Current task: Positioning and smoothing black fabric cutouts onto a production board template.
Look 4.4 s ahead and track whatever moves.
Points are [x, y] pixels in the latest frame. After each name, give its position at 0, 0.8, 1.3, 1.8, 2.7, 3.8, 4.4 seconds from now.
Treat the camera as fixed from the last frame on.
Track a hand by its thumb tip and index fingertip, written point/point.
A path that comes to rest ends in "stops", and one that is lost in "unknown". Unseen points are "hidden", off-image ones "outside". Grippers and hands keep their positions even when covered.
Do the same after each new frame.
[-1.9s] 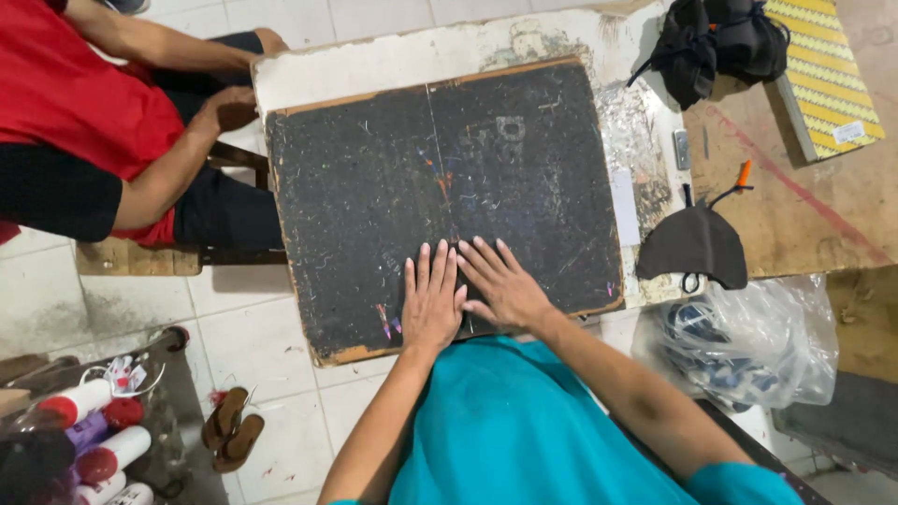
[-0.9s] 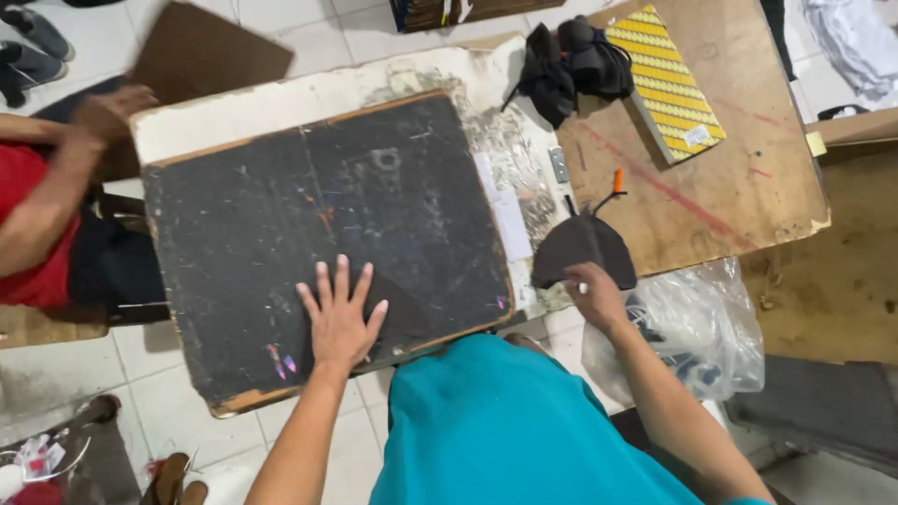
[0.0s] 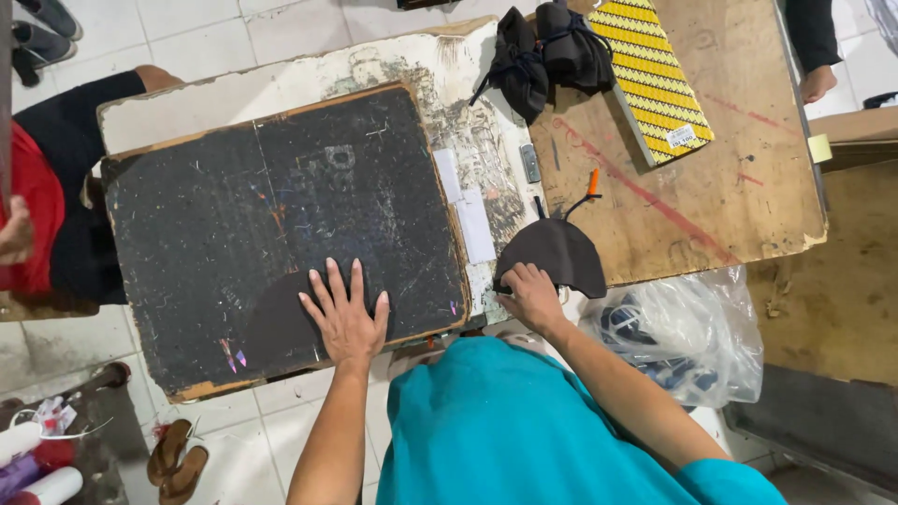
black fabric cutout: [553, 254] [527, 266] [251, 347] [275, 301] [253, 161] [247, 161] [236, 165]
left hand: [384, 295]/[357, 262] [363, 312]/[333, 271] [272, 340]/[284, 324] [222, 301]/[240, 280] [203, 203]/[211, 208] [197, 207]/[201, 215] [262, 210]/[245, 178]
right hand: [501, 302]/[506, 287] [566, 250]/[565, 249] [269, 347]/[263, 327] [314, 294]/[345, 268] [326, 183]/[329, 177] [325, 188]/[329, 181] [286, 234]/[268, 185]

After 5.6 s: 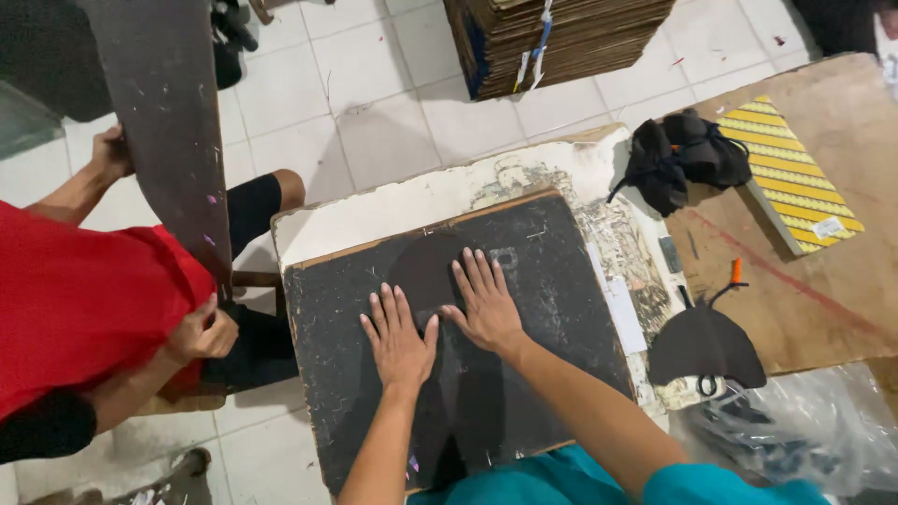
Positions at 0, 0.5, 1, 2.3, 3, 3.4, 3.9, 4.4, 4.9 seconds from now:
black fabric cutout: [704, 346] [704, 346] [704, 346] [703, 351] [712, 491] outside [487, 458] [465, 379] [470, 413]
left hand: [436, 321]/[401, 292] [403, 434]/[360, 408] unknown
right hand: [444, 310]/[454, 264] [508, 363]/[516, 315] [596, 386]/[578, 356] [700, 358]/[710, 362] outside/[736, 493] outside [544, 448]/[538, 436] [537, 388]/[535, 377] [548, 421]/[544, 412]

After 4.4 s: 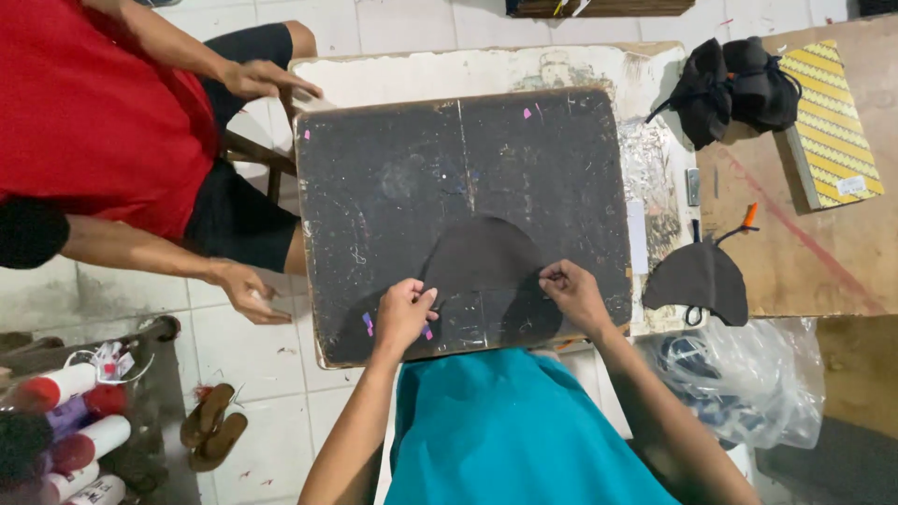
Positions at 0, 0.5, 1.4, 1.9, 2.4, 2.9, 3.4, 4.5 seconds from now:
black fabric cutout: [481, 257] [481, 288] [481, 302] [471, 297] stops
left hand: [435, 296]/[430, 293] [428, 325]/[425, 331] [426, 343]/[421, 350] [482, 357]/[486, 316] [473, 325]/[460, 283] [478, 248]/[458, 208] [451, 243]/[452, 212] [545, 322]/[519, 285]
right hand: [543, 287]/[542, 277] [547, 318]/[544, 311] [546, 330]/[544, 324] [501, 359]/[501, 308] [473, 309]/[475, 263] [489, 310]/[491, 267] [486, 308]/[488, 265] [650, 316]/[655, 299]

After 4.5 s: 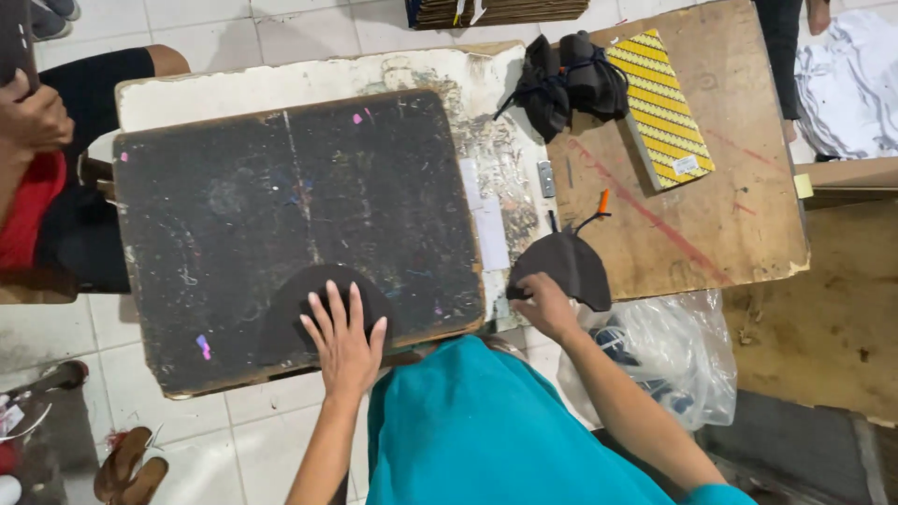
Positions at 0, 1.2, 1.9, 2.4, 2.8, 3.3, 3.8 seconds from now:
black fabric cutout: [560, 268] [561, 268] [363, 308] [312, 303] [304, 208] [296, 153] [290, 156]
left hand: [381, 320]/[351, 286] [379, 325]/[339, 293] [334, 298]/[355, 310] [281, 304]/[285, 293] [242, 207]/[241, 203] [232, 182]/[233, 184] [219, 186]/[224, 194]
right hand: [516, 304]/[521, 287] [600, 243]/[595, 247] [335, 376]/[329, 372] [334, 288]/[316, 284] [340, 189]/[341, 192] [344, 168]/[359, 167] [345, 164]/[354, 173]

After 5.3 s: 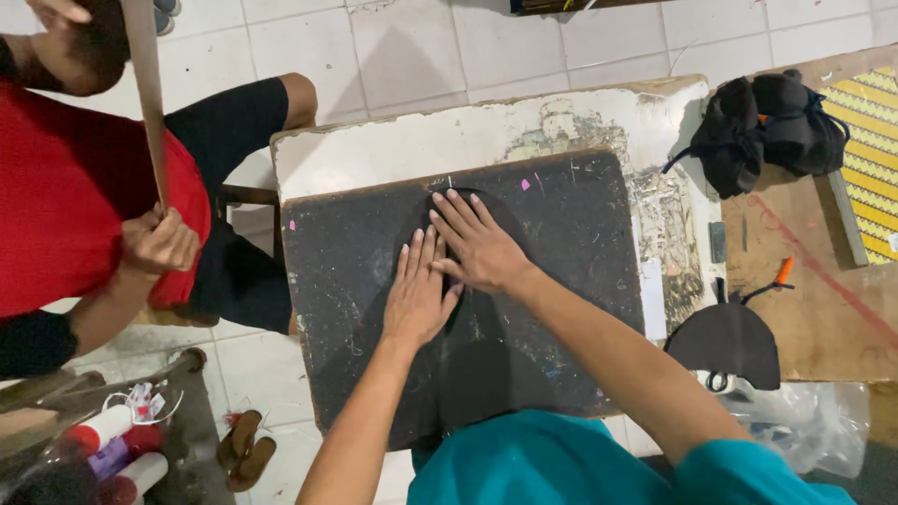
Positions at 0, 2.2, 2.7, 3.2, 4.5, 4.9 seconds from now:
black fabric cutout: [724, 342] [724, 342] [721, 347] [741, 358] [768, 388] [726, 460]
left hand: [460, 286]/[443, 241] [257, 279]/[298, 293] unknown
right hand: [435, 267]/[431, 216] [640, 452]/[627, 411] [780, 398]/[773, 380] [763, 403]/[756, 388] [818, 380]/[827, 388] [788, 449]/[772, 447]

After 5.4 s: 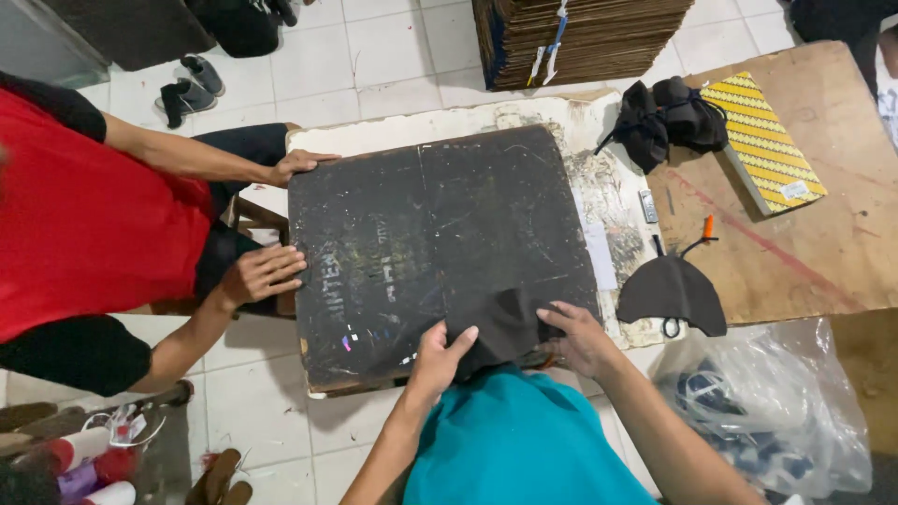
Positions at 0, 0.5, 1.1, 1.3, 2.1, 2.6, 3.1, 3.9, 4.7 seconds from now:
black fabric cutout: [500, 328] [448, 268] [448, 300] [447, 303] [449, 308] [442, 311] stops
left hand: [478, 327]/[477, 321] [402, 279]/[396, 275] [394, 327]/[390, 331] [390, 331]/[388, 336] [388, 342]/[388, 348] [449, 346]/[449, 315] [401, 347]/[368, 311] [503, 295]/[481, 255] [547, 309]/[516, 271]
right hand: [535, 310]/[534, 309] [498, 277]/[503, 275] [509, 317]/[512, 322] [509, 319]/[515, 324] [510, 323]/[514, 328] [476, 343]/[469, 302] [434, 339]/[423, 294] [570, 335]/[563, 307] [627, 307]/[637, 301]

